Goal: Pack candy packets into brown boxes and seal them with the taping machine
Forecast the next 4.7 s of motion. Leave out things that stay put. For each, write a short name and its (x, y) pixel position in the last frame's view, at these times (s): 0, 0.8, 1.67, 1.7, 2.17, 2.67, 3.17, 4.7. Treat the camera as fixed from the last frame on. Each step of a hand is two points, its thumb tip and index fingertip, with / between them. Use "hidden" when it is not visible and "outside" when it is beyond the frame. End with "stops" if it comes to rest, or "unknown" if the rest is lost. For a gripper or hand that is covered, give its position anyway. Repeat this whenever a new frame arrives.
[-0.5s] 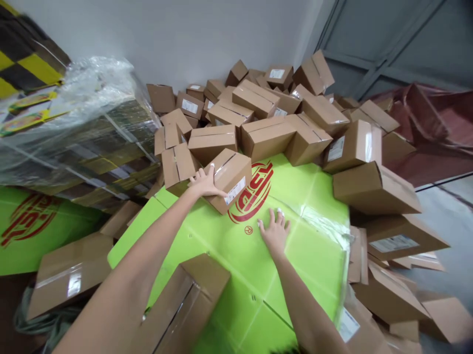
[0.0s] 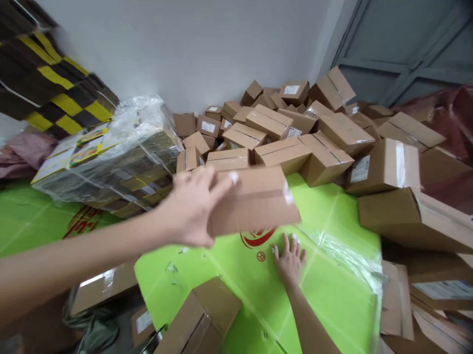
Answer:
brown box with shipping label: (251, 200) (224, 96) stops
brown box with shipping label: (228, 160) (230, 165) (254, 189) (254, 169) (198, 95) (199, 98) hidden hidden
taped brown box: (152, 296) (152, 296) (152, 296) (163, 274) (203, 192) (208, 203) (197, 79) (199, 104)
brown box with shipping label: (188, 160) (188, 160) (188, 160) (188, 160) (188, 160) (188, 160) (188, 160) (195, 63)
left hand: (212, 238)/(234, 176) (232, 178)/(234, 149) (225, 209)/(244, 160) (226, 198)/(239, 145) (215, 179)/(185, 170) (209, 209)/(192, 186) (200, 132)/(174, 90) (288, 143)/(280, 123)

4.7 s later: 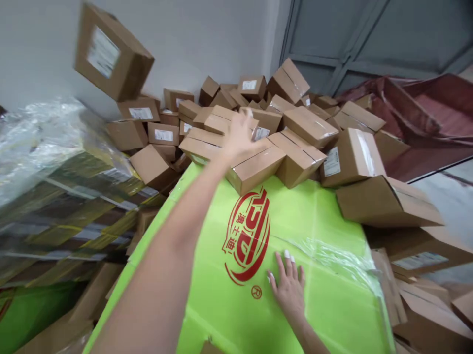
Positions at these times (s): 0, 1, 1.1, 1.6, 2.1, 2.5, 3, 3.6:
brown box with shipping label: (112, 54) (191, 114) stops
taped brown box: (256, 166) (241, 251) (205, 166) (178, 81) (197, 91) stops
taped brown box: (201, 147) (201, 147) (202, 147) (204, 150) (169, 158) (174, 156) stops
taped brown box: (222, 121) (222, 121) (222, 121) (222, 121) (222, 121) (225, 145) (221, 158) (216, 159)
left hand: (262, 151)/(248, 128) (184, 282)/(217, 197) (168, 202)/(178, 127) (237, 173)/(238, 156) (153, 213)/(128, 208) (246, 154)/(243, 132) (221, 177)/(215, 164) (244, 164)/(238, 150)

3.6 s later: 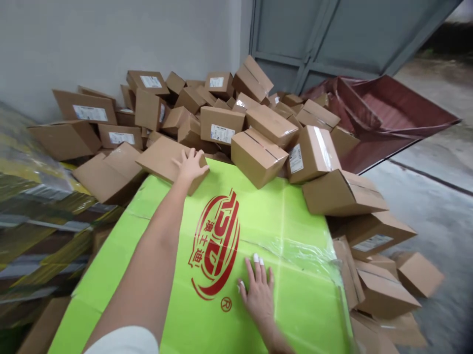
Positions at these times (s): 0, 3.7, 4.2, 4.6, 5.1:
taped brown box: (171, 163) hidden hidden hidden outside
right hand: (240, 280)/(246, 260) (330, 333)/(338, 304) unknown

